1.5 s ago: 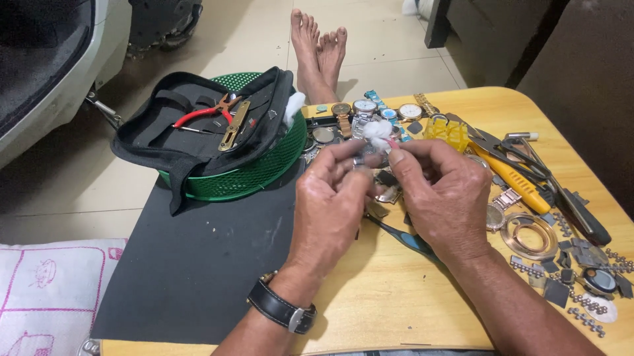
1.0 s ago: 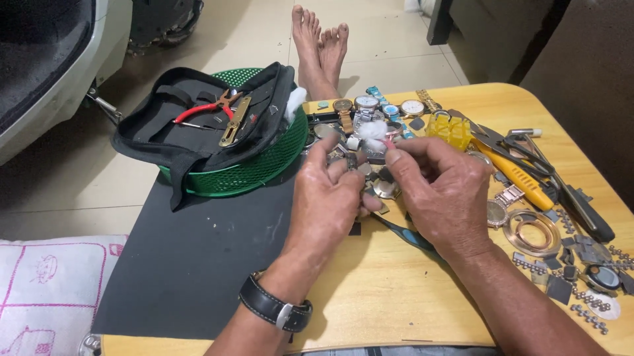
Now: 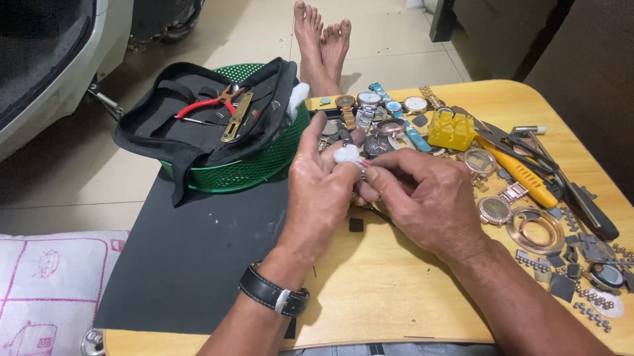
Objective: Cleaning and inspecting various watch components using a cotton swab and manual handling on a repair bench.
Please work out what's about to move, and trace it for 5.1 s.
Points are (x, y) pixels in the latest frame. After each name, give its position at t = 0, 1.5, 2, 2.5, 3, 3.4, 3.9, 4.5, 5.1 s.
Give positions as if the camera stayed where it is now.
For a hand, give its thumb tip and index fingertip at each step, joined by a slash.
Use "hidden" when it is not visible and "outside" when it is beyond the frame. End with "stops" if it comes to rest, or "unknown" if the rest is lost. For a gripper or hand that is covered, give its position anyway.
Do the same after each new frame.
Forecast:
white cotton wad: (347, 154) (374, 127) (373, 128) (349, 153) (350, 150) (344, 156) (351, 161) (351, 159) (352, 150)
pink tweezers: (381, 173) (397, 146) (397, 146) (382, 171) (382, 166) (383, 174) (384, 178) (383, 176) (381, 162)
small dark wristwatch: (357, 172) (357, 175) (353, 172) (354, 174) (355, 178) (350, 184) (345, 183) (342, 179) (356, 176)
left hand: (354, 169)/(319, 114) (363, 181)/(354, 164) (354, 175)/(349, 157) (356, 170)/(333, 135) (361, 169)/(335, 131) (355, 174)/(335, 131) (337, 160)/(337, 133) (337, 162)/(336, 132) (358, 177)/(344, 134)
right hand: (371, 176)/(372, 168) (395, 152)/(397, 146) (395, 152)/(397, 146) (374, 173)/(372, 165) (374, 170)/(371, 162) (371, 176)/(367, 169) (368, 181)/(367, 171) (372, 175)/(371, 165) (378, 167)/(372, 157)

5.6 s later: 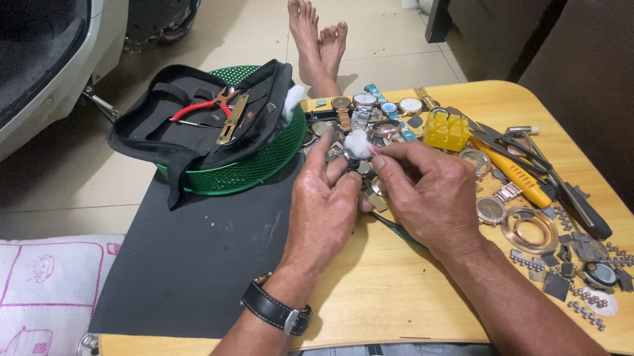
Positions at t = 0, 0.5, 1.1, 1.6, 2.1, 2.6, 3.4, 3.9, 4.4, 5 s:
white cotton wad: (358, 144) (360, 142) (355, 148) (351, 149) (356, 144) (356, 146) (351, 156) (352, 157) (340, 150) (350, 155)
pink tweezers: (382, 157) (385, 155) (383, 161) (381, 165) (383, 160) (385, 161) (391, 176) stops
small dark wristwatch: (354, 167) (354, 167) (348, 174) (348, 177) (350, 174) (354, 178) (346, 178) stops
left hand: (353, 180)/(326, 128) (354, 177)/(326, 127) (344, 171)/(316, 127) (345, 177)/(310, 128) (346, 177)/(313, 126) (352, 166)/(345, 137) (339, 156)/(350, 152) (343, 156)/(351, 159) (327, 147)/(341, 154) (338, 151)/(355, 162)
right hand: (382, 162)/(379, 150) (384, 161)/(381, 151) (379, 166)/(377, 155) (377, 167)/(375, 160) (381, 166)/(378, 154) (381, 164)/(380, 154) (371, 174)/(371, 158) (373, 176)/(372, 162) (374, 177)/(374, 160) (368, 179)/(370, 167)

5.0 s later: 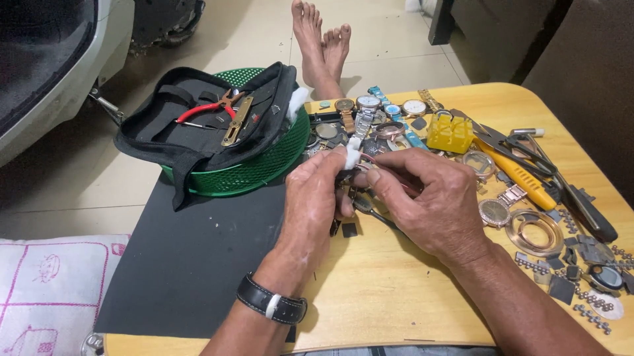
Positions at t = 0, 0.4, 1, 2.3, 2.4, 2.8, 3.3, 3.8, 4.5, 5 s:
white cotton wad: (352, 155) (344, 152) (351, 160) (352, 153) (346, 160) (353, 153) (352, 156) (352, 154) (343, 167) (345, 167)
pink tweezers: (394, 174) (393, 163) (390, 176) (382, 165) (381, 172) (383, 165) (383, 167) (380, 164) (379, 180) (381, 179)
small dark wristwatch: (344, 177) (343, 175) (350, 179) (351, 169) (344, 175) (349, 170) (345, 167) (357, 172) (353, 181) (351, 180)
left hand: (340, 152)/(357, 162) (332, 148)/(351, 154) (340, 150)/(356, 170) (355, 188)/(324, 130) (350, 188)/(315, 131) (354, 189)/(322, 135) (351, 185)/(313, 130) (360, 196)/(323, 133) (350, 185)/(315, 133) (356, 185)/(296, 129)
right hand: (370, 179)/(372, 167) (383, 169)/(383, 157) (373, 180)/(371, 170) (379, 171)/(376, 161) (374, 176)/(371, 168) (379, 170)/(380, 162) (380, 172)/(379, 165) (378, 170)/(377, 162) (370, 183)/(367, 171) (374, 182)/(371, 170)

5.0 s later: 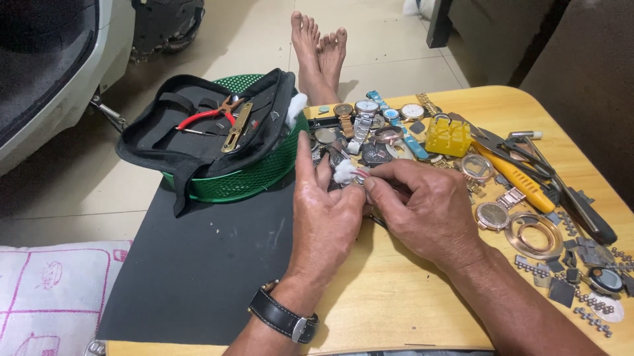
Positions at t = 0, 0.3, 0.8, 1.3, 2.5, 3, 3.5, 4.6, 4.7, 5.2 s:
white cotton wad: (344, 172) (351, 159) (357, 152) (353, 155) (356, 155) (344, 177) (351, 158) (294, 126) (289, 130) (282, 130)
pink tweezers: (379, 183) (381, 171) (386, 163) (382, 165) (384, 168) (378, 187) (379, 167) (311, 126) (307, 129) (305, 130)
small dark wristwatch: (350, 185) (349, 180) (356, 171) (359, 177) (351, 171) (341, 166) (349, 176) (321, 162) (315, 168) (313, 169)
left hand: (355, 190)/(294, 135) (360, 199)/(308, 136) (364, 182)/(317, 133) (364, 195)/(328, 132) (356, 185)/(338, 146) (354, 191)/(312, 128) (367, 175)/(326, 132) (321, 166)/(320, 154) (319, 171)/(316, 159) (324, 172)/(321, 160)
right hand: (372, 186)/(369, 175) (379, 176)/(376, 167) (384, 170)/(384, 160) (380, 171)/(379, 162) (382, 174)/(380, 167) (370, 191)/(369, 184) (379, 173)/(375, 162) (317, 128)/(315, 130) (311, 130)/(305, 132) (312, 138)/(306, 133)

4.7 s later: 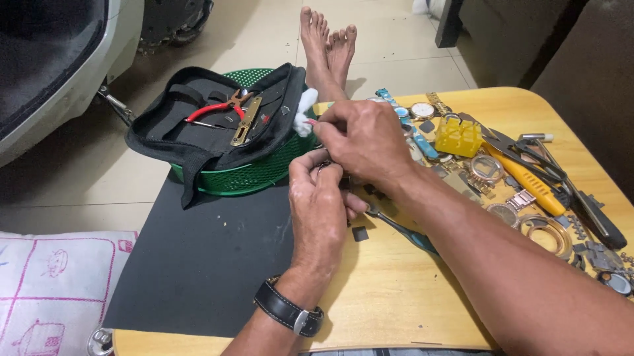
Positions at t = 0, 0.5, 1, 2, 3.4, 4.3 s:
pink tweezers: (320, 125) (318, 125) (378, 154) (455, 144) (453, 144) (452, 149)
small dark wristwatch: (327, 164) (325, 165) (348, 170) (363, 95) hidden (337, 115)
left hand: (332, 167)/(328, 155) (337, 168)/(333, 157) (329, 145)/(325, 129) (369, 107)/(358, 87) (362, 121)/(336, 72) (355, 143)/(352, 130)
right hand: (324, 126)/(318, 128) (325, 134)/(319, 129) (378, 167)/(376, 159) (451, 152)/(457, 143) (446, 157)/(456, 147) (445, 157)/(452, 151)

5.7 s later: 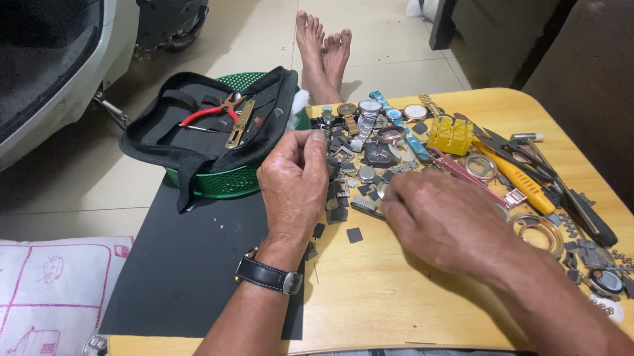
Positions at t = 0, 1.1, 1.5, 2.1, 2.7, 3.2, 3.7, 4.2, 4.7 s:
blue and black toothbrush: hidden (475, 160) (546, 212) (509, 187) (502, 183) stops
square jeweled metal watch: (423, 191) (423, 191) (423, 191) (426, 187) (395, 159) (391, 162) (395, 172) stops
left hand: (320, 139)/(325, 145) (390, 181)/(377, 169) (393, 159)/(393, 156) (422, 200)/(413, 180) (392, 158)/(387, 144) (376, 149)/(382, 141) (377, 155)/(388, 145) (374, 156)/(381, 141) (385, 156)/(385, 151)
right hand: (390, 207)/(394, 218) (461, 151)/(471, 147) (436, 148)/(434, 144) (439, 156)/(445, 130) (413, 157)/(406, 141) (405, 158)/(399, 155) (408, 159)/(405, 160) (402, 161)/(390, 173) (407, 154)/(399, 167)

